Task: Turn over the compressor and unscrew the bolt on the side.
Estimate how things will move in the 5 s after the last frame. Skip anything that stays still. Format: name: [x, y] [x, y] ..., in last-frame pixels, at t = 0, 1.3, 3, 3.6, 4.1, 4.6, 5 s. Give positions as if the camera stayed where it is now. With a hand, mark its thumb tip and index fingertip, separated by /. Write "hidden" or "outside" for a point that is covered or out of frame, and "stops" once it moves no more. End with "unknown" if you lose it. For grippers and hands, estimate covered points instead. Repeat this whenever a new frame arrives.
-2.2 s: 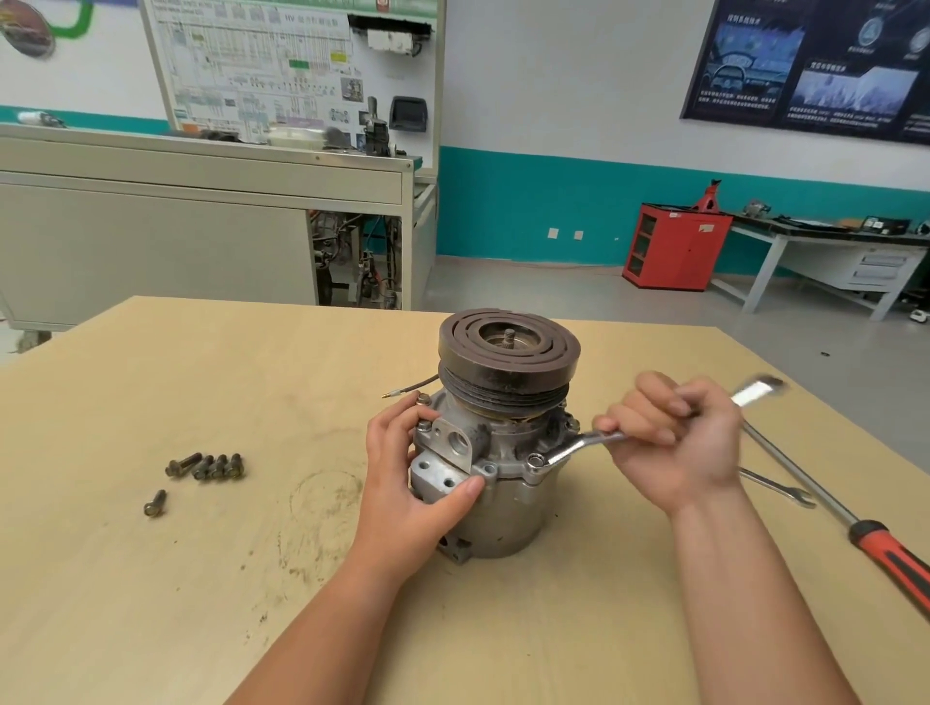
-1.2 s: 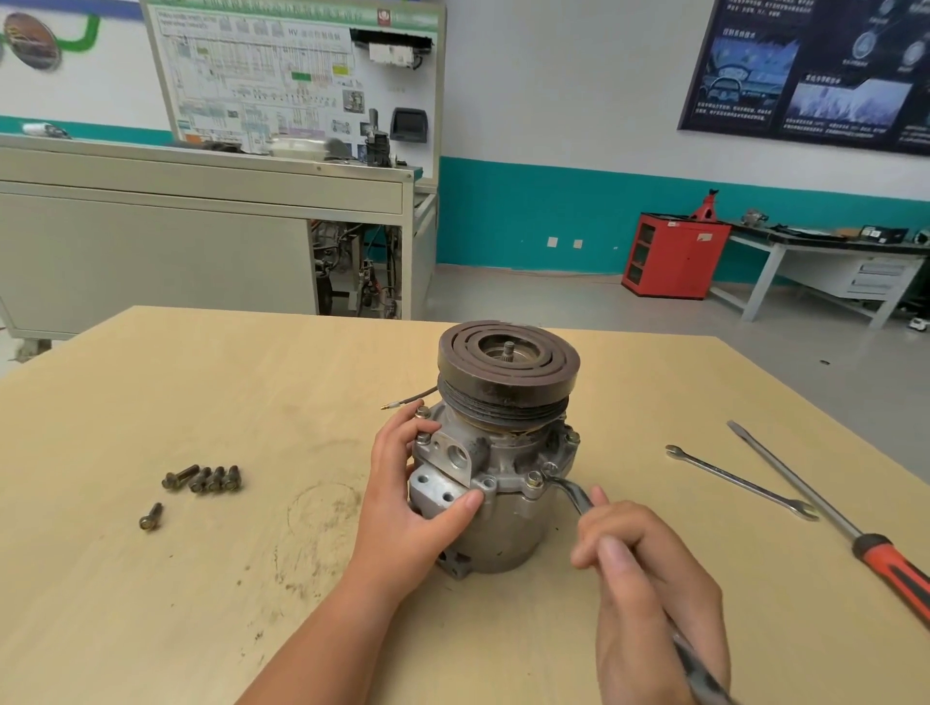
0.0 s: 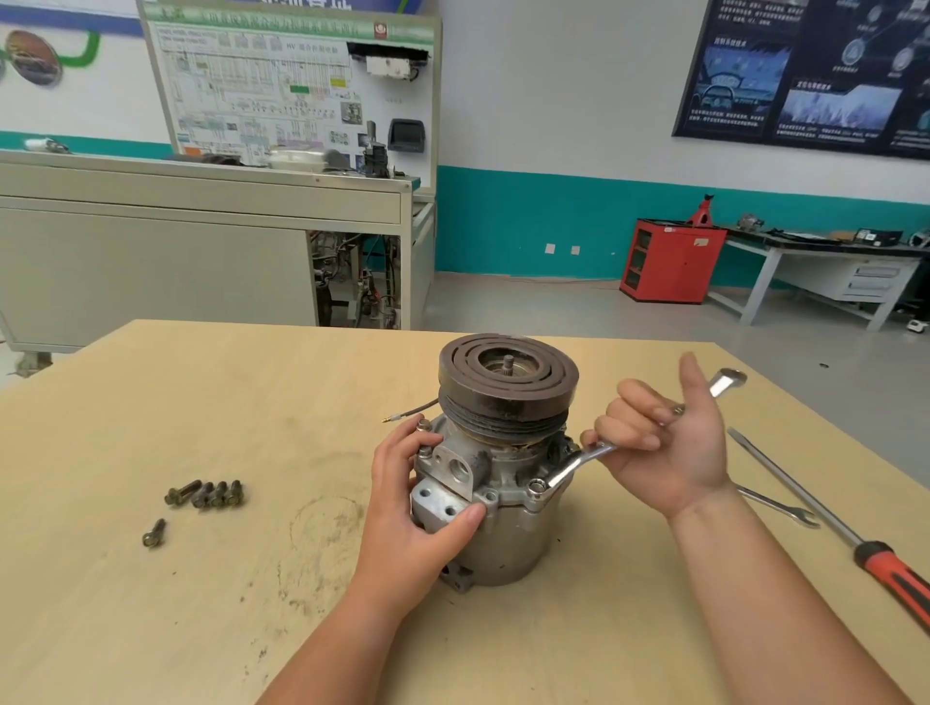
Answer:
long silver offset ring wrench: [639, 433] [643, 447] hidden [675, 610] [669, 574] [635, 573] [627, 595]
left hand: [482, 509]/[450, 438] [481, 516]/[452, 441] [475, 512]/[424, 430] stops
right hand: [674, 355]/[665, 419] [673, 398]/[678, 441] unknown

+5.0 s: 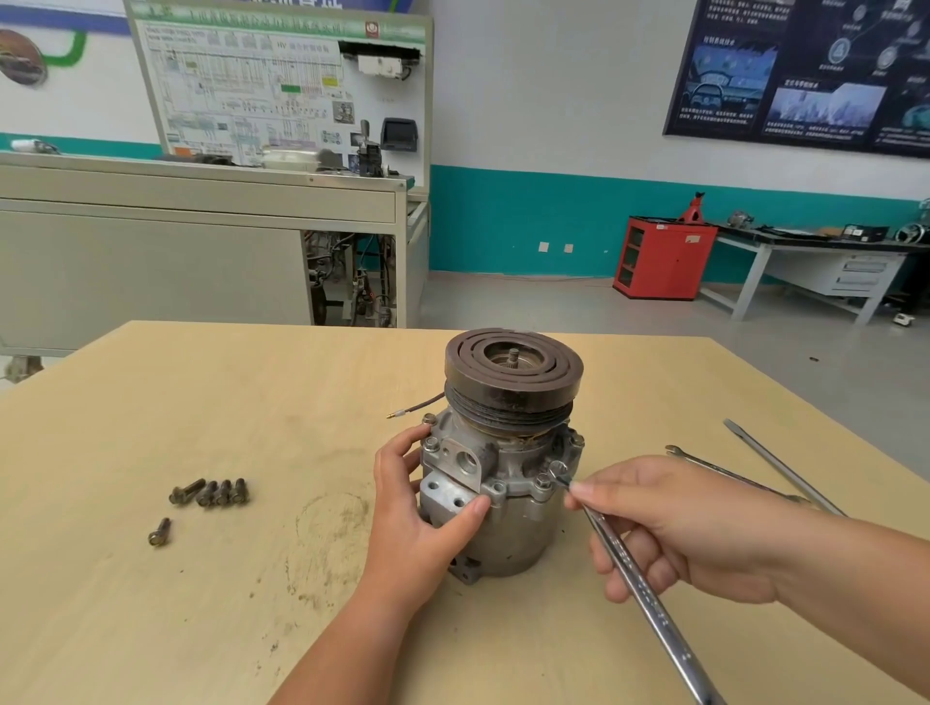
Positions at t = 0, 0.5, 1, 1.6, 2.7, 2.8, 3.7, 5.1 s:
long silver offset ring wrench: [635, 579] [661, 575] [667, 451] [645, 590] [672, 460] [643, 440] [700, 490] [656, 590]
right hand: [561, 482]/[560, 510] [547, 477]/[562, 525] [602, 446]/[611, 474] [554, 493]/[572, 538] [578, 458]/[619, 487] [578, 451]/[597, 473] [571, 459]/[610, 485] [555, 481]/[568, 523]

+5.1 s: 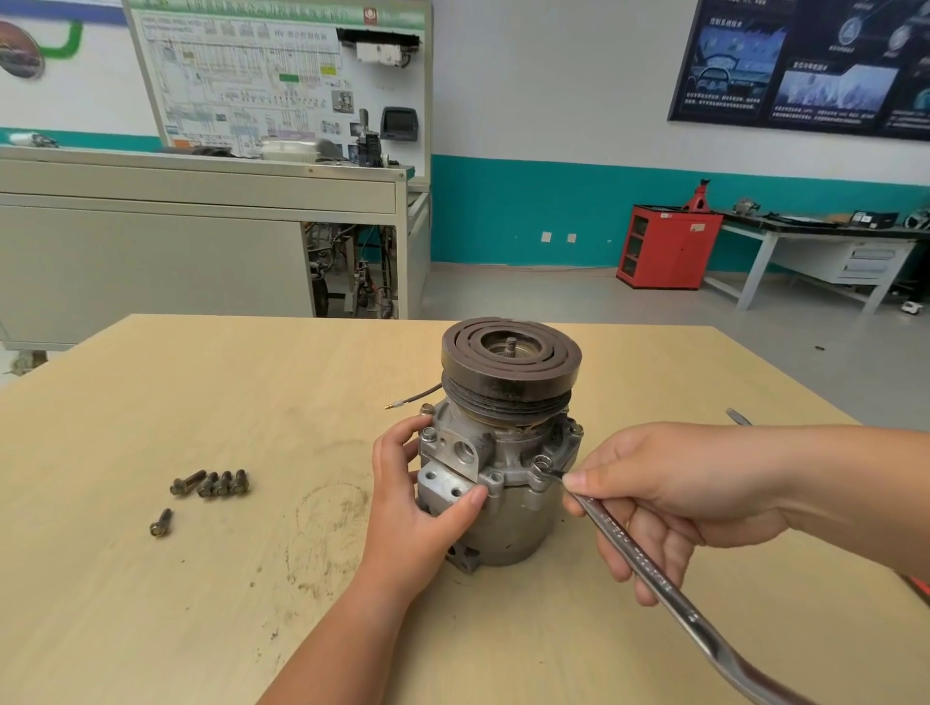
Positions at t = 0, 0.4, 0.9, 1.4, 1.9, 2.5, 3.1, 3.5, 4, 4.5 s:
long silver offset ring wrench: [654, 579] [704, 545] [698, 526] [634, 586] [705, 520] [647, 584] [692, 526] [649, 588] [703, 560] [669, 413]
right hand: [553, 470]/[566, 512] [571, 472]/[608, 501] [610, 456]/[628, 477] [543, 472]/[547, 506] [578, 468]/[607, 502] [555, 473]/[564, 514] [595, 461]/[616, 494] [550, 472]/[560, 515] [564, 472]/[594, 516] [591, 426]/[621, 449]

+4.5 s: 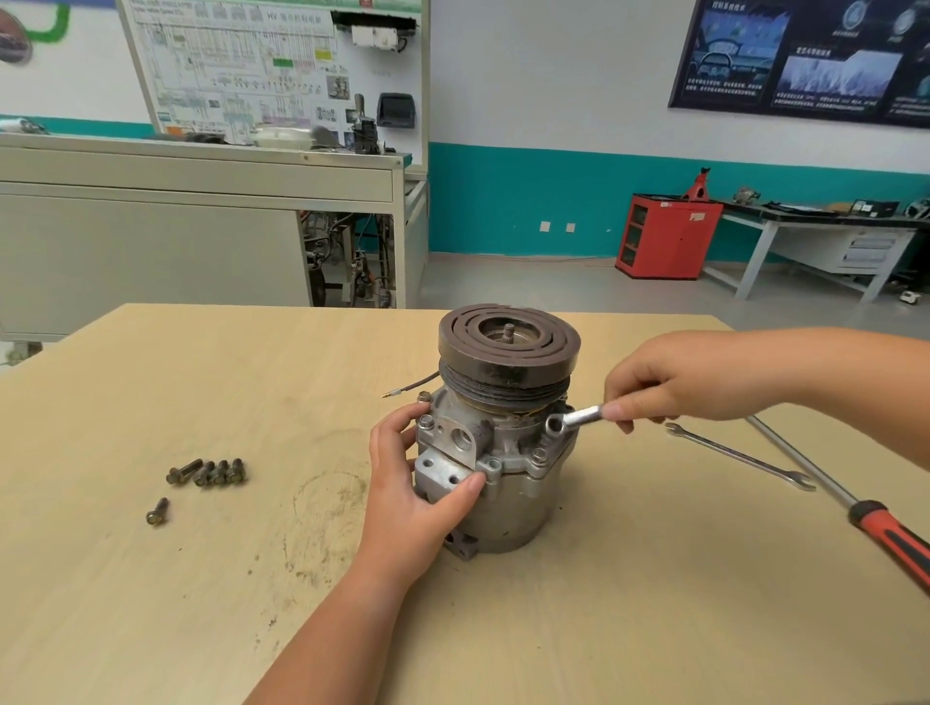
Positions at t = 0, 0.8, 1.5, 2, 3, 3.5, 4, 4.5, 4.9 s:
long silver offset ring wrench: [668, 400] [640, 401] [704, 538] [666, 560] [681, 564] [653, 415] [676, 563] [668, 404] [697, 551]
right hand: [589, 413]/[620, 436] [577, 427]/[603, 444] [575, 464]/[604, 502] [583, 460]/[594, 488] [559, 452]/[567, 491] [577, 436]/[592, 454] [552, 452]/[569, 495] [584, 429]/[604, 447] [557, 443]/[582, 486]

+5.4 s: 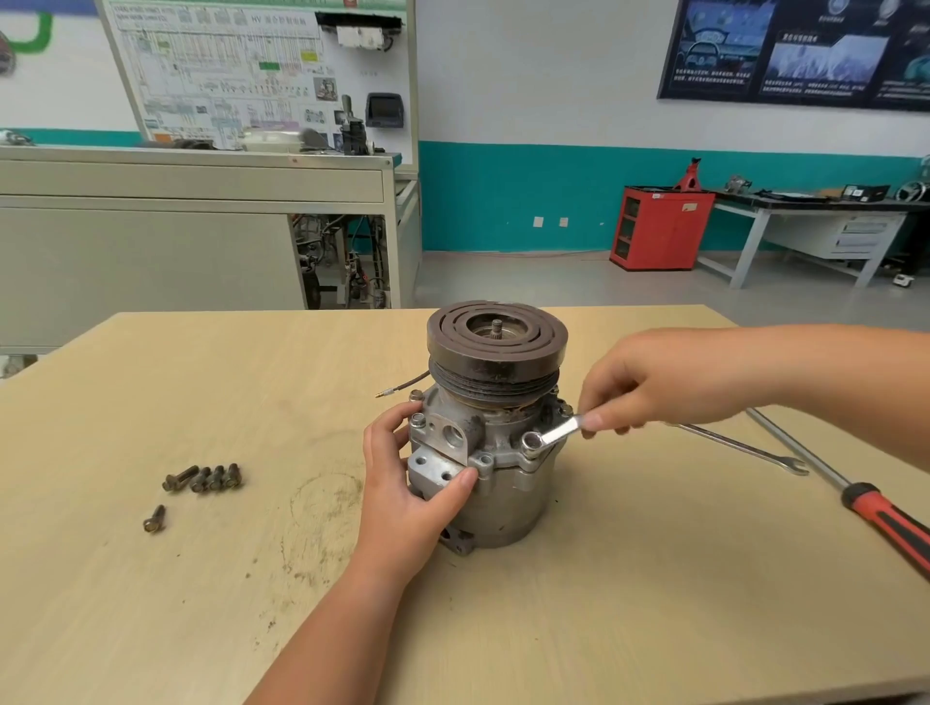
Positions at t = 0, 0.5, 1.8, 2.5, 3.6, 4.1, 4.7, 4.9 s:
long silver offset ring wrench: [639, 398] [665, 558] [708, 459] [612, 564] [678, 540] [702, 498] [625, 547] [528, 583]
right hand: [567, 420]/[579, 438] [544, 455]/[562, 494] [553, 435]/[602, 459] [529, 460]/[548, 498] [549, 443]/[572, 486] [565, 447]/[607, 483] [581, 514]/[594, 535] [524, 550]/[514, 579]

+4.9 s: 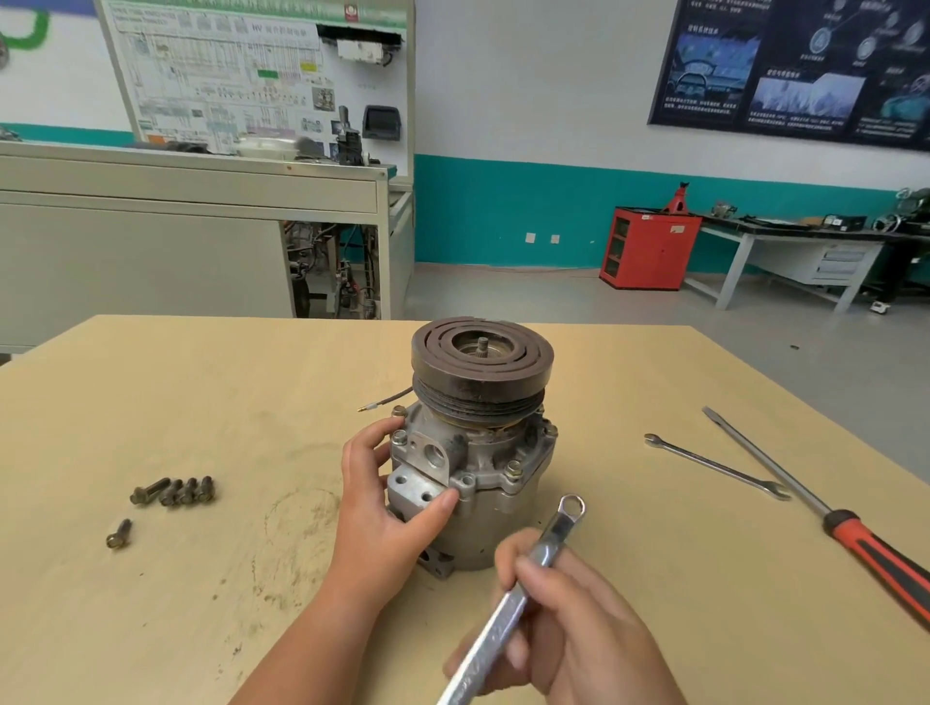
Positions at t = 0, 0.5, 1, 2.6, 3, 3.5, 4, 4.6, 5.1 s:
long silver offset ring wrench: [506, 613] [416, 563] [700, 550] [693, 533] [619, 408] [654, 564] [588, 394] [667, 594] [561, 390]
left hand: [456, 497]/[410, 418] [467, 502]/[413, 419] [534, 479]/[529, 451] [495, 507]/[509, 450] [499, 515]/[496, 435] [504, 518]/[505, 440] [505, 527]/[515, 452] [507, 529]/[509, 442] [505, 532]/[520, 457]
right hand: [503, 578]/[492, 609] [471, 488]/[435, 512] [586, 464]/[568, 498] [657, 492]/[568, 465] [634, 367]/[618, 389] [618, 570]/[585, 528] [600, 373]/[575, 375] [625, 606]/[590, 538] [568, 363]/[549, 382]

